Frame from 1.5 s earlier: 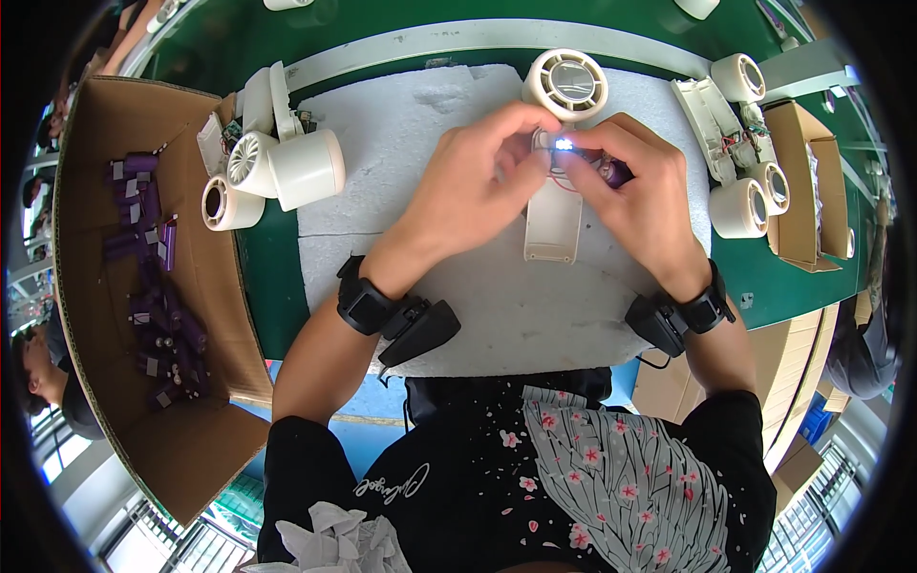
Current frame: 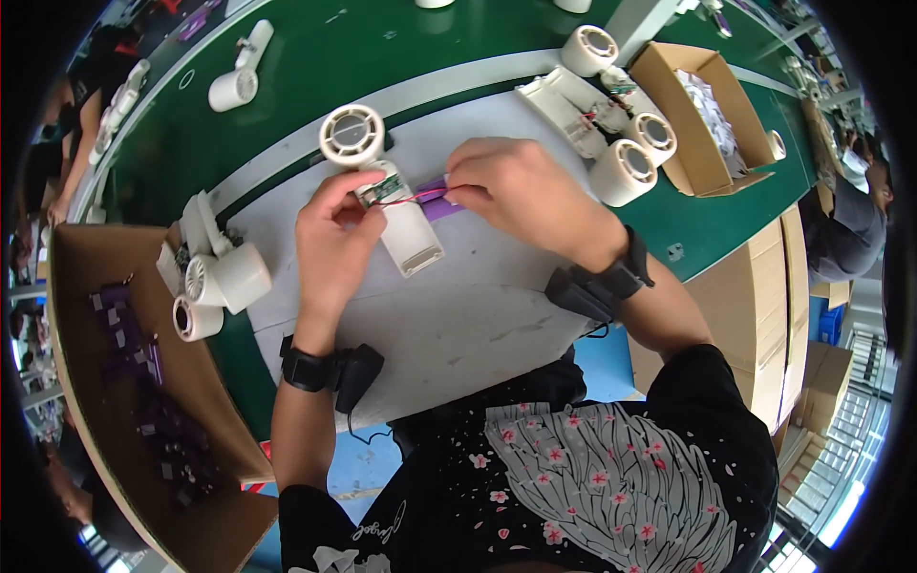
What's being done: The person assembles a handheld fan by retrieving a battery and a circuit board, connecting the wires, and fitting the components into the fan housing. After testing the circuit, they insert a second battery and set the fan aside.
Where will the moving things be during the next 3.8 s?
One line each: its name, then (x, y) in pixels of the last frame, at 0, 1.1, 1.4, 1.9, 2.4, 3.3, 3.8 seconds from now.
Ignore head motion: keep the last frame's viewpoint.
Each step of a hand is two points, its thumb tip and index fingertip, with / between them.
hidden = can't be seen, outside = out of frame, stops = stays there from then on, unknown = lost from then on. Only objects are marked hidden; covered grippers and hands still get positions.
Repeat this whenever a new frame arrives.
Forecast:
purple battery pack: (443, 199) (444, 200) (443, 195) (465, 184) (465, 184) (475, 223) (464, 220)
left hand: (374, 215)/(376, 177) (377, 214)/(383, 175) (377, 212)/(383, 174) (384, 208)/(390, 170) (387, 210)/(391, 174) (399, 206)/(391, 173) (391, 204)/(391, 176)
right hand: (459, 196)/(463, 187) (465, 196)/(472, 194) (464, 201)/(471, 199) (525, 147)/(518, 136) (543, 154)/(531, 113) (486, 256)/(402, 182) (479, 274)/(408, 190)

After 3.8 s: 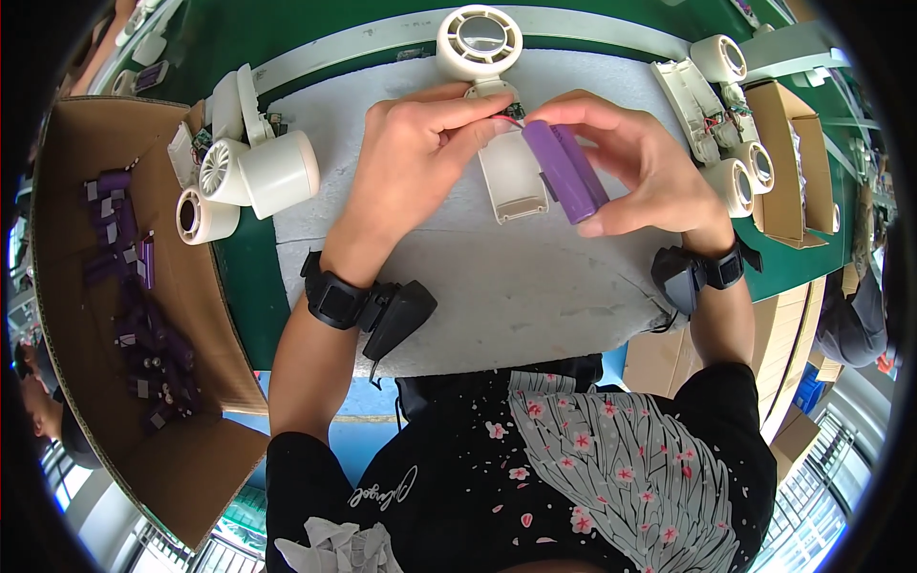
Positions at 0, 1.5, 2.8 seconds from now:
purple battery pack: (565, 172) (523, 164) (520, 161)
left hand: (497, 128)/(505, 97) (481, 121)/(512, 99) (503, 169)/(508, 104)
right hand: (585, 238)/(528, 119) (545, 210)/(521, 159) (529, 203)/(500, 118)

